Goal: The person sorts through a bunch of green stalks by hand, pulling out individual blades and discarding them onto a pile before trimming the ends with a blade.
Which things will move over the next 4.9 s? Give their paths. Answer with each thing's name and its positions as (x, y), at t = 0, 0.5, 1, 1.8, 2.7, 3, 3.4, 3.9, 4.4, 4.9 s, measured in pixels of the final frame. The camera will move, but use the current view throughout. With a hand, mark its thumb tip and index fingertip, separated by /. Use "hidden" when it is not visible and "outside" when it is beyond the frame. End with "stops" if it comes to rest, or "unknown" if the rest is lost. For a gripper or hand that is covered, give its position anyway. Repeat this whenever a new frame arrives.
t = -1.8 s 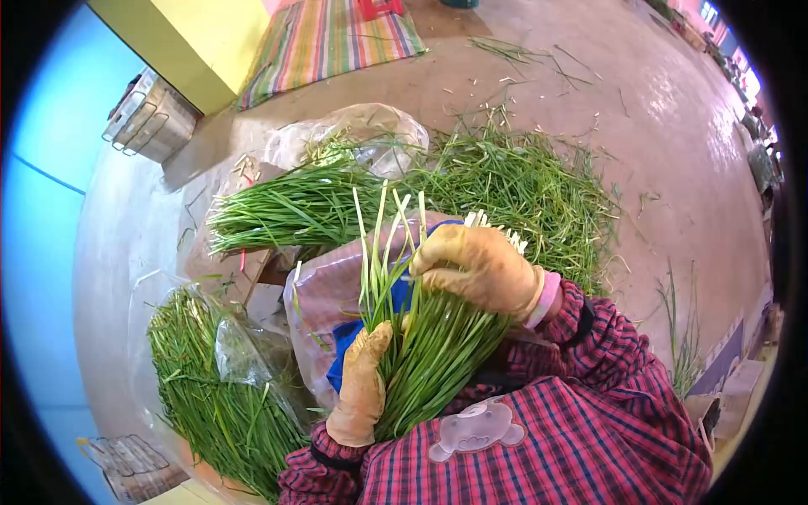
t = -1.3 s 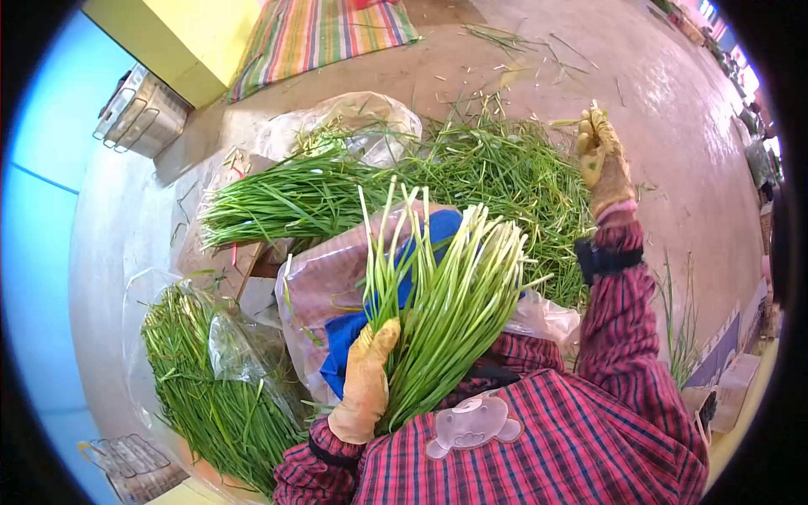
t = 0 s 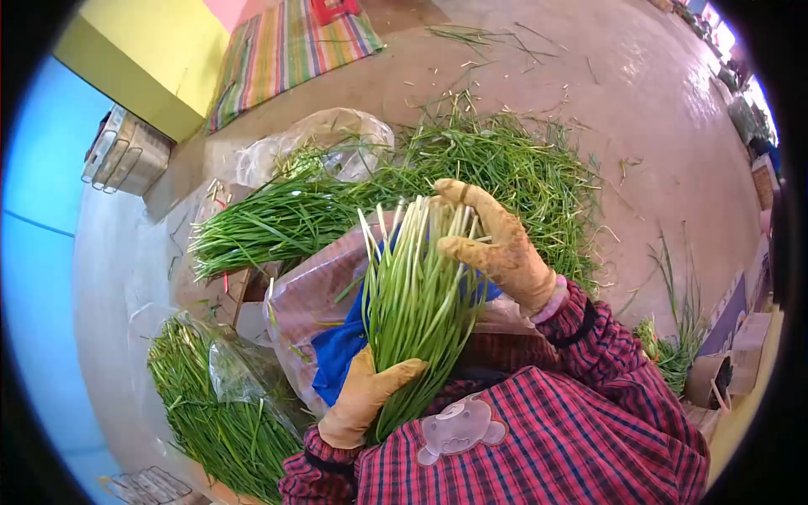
bunch of green chives: (414, 316) (382, 312) (387, 317) (385, 327) (387, 324) (399, 319) (404, 322) (408, 317) (389, 313) (370, 305)
left hand: (418, 364)/(416, 333) (341, 344)/(379, 331) (344, 340)/(372, 328) (339, 342)/(375, 331) (374, 363)/(384, 336) (407, 376)/(406, 341) (416, 388)/(416, 345) (402, 385)/(408, 343) (370, 383)/(380, 344) (365, 374)/(363, 350)
right hand: (444, 243)/(447, 188) (478, 232)/(443, 229) (436, 276)/(430, 214) (426, 309)/(421, 270) (409, 314)/(409, 296) (429, 306)/(426, 296) (434, 291)/(416, 285) (461, 216)/(453, 210) (563, 174)/(570, 153) (420, 278)/(385, 236)

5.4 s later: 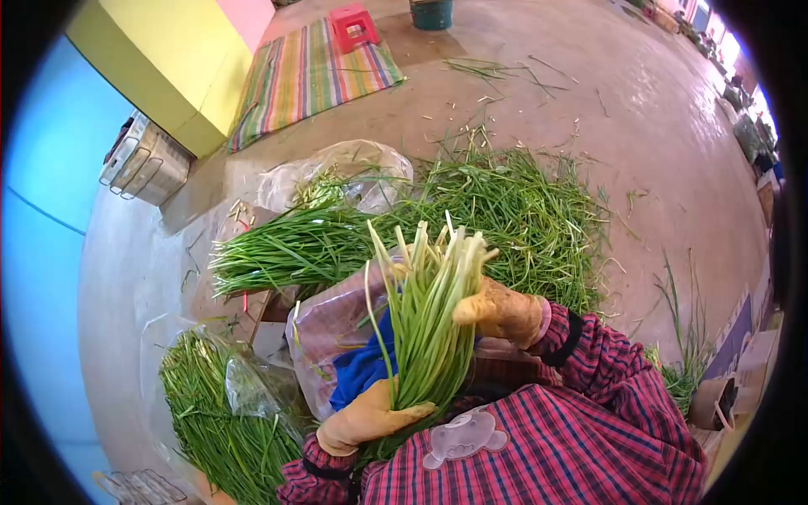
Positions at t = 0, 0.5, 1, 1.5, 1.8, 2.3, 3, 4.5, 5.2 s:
bunch of green chives: (429, 335) (451, 337) (490, 290) (542, 228) (426, 255) (369, 247) (388, 253) (375, 265) (407, 261)
left hand: (432, 405)/(438, 383) (447, 409)/(452, 384) (423, 385)/(425, 338) (398, 300)/(440, 292) (418, 293)/(457, 280) (422, 304)/(432, 284) (438, 335)/(451, 306) (434, 329)/(442, 314) (449, 348)/(456, 330)
right hand: (455, 316)/(411, 270) (475, 308)/(423, 253) (545, 165)/(514, 146) (546, 200)/(520, 172) (450, 342)/(432, 349) (461, 351)/(439, 357) (491, 195)/(493, 205) (465, 248)/(484, 201) (517, 179)/(506, 180)

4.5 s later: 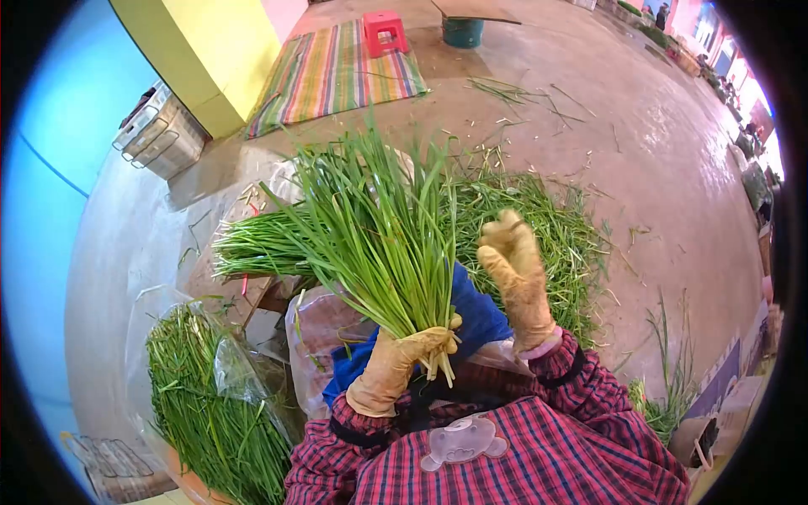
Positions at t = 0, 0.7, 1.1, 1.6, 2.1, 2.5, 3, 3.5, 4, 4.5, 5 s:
bunch of green chives: (391, 259) (423, 259) (431, 257) (437, 259) (428, 257) (438, 255) (433, 253) (434, 255) (440, 255) (458, 256) (462, 253)
left hand: (442, 327)/(450, 314) (455, 347)/(461, 332) (461, 357)/(469, 339) (470, 355)/(472, 333) (465, 346)/(464, 319) (468, 347)/(468, 321) (465, 344)/(465, 319) (461, 343)/(461, 318) (465, 345)/(466, 325) stops
right hand: (480, 253)/(502, 212) (539, 192)/(528, 192) (471, 248)/(471, 232) (460, 231)/(471, 222) (470, 231)/(469, 241) (486, 232)/(482, 207) (487, 259)/(482, 234) (496, 279)/(493, 272) (478, 252)/(484, 253) (534, 202)/(539, 200) (543, 178)/(536, 189)

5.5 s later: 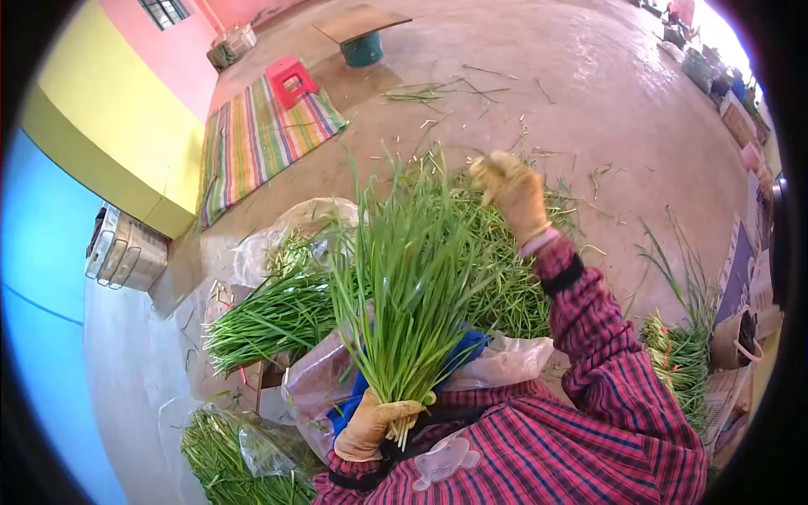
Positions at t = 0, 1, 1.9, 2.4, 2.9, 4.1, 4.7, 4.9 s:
bunch of green chives: (401, 303) (325, 241) (368, 284) (332, 300) (343, 309) (376, 320) stops
left hand: (418, 403)/(419, 376) (398, 364)/(394, 349) (393, 369)/(406, 351) (392, 363)/(381, 345) (392, 373)/(388, 364) (419, 377)/(414, 367) stops
right hand: (493, 168)/(483, 163) (359, 370)/(359, 323) (391, 354)/(388, 321) (376, 344)/(369, 317) (416, 308)/(425, 307) (401, 370)/(397, 342) (400, 355)/(405, 348) (402, 328)/(407, 323)

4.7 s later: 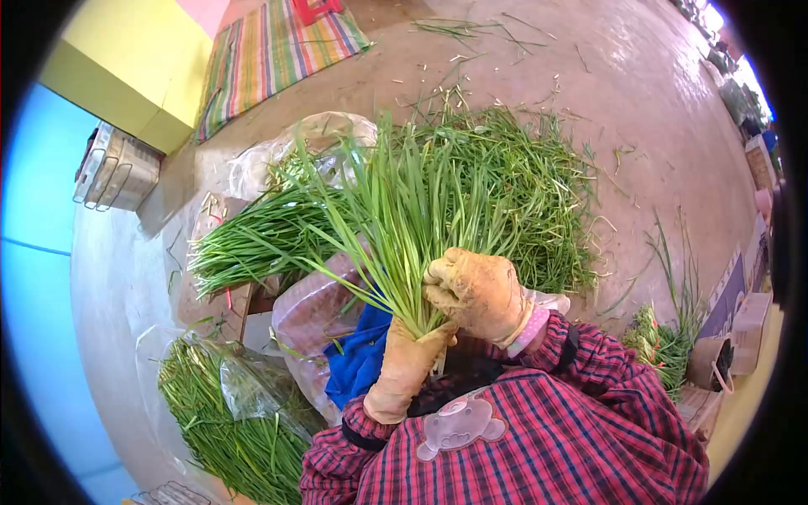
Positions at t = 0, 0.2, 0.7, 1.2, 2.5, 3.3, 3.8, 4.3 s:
bunch of green chives: (407, 246) (405, 246) (420, 238) (415, 234) (425, 237) (415, 244) stops
right hand: (432, 290)/(438, 283) (438, 259)/(445, 254) (626, 158)/(619, 160) (451, 270)/(462, 257) (541, 169)/(537, 159) (434, 256)/(441, 249) (473, 217)/(478, 219) (487, 279)/(490, 271)

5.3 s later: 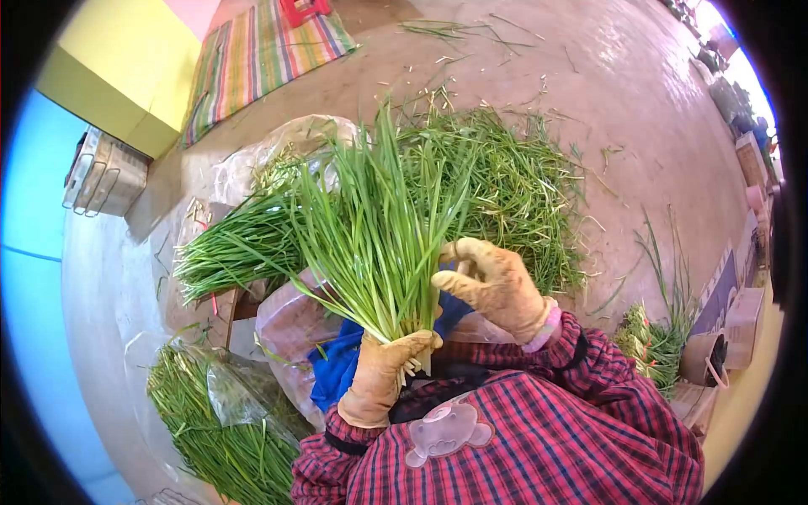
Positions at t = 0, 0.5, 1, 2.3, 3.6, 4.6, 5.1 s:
left hand: (427, 336)/(422, 302) (422, 331)/(412, 300) (416, 331)/(411, 304) (416, 336)/(409, 303) (429, 339)/(418, 312) (431, 352)/(426, 330) (416, 346)/(415, 307)
right hand: (439, 279)/(448, 266) (444, 270)/(446, 280) (439, 280)/(432, 279) (485, 226)/(489, 219) (494, 256)/(485, 237) (418, 269)/(433, 261) (468, 306)/(445, 262)

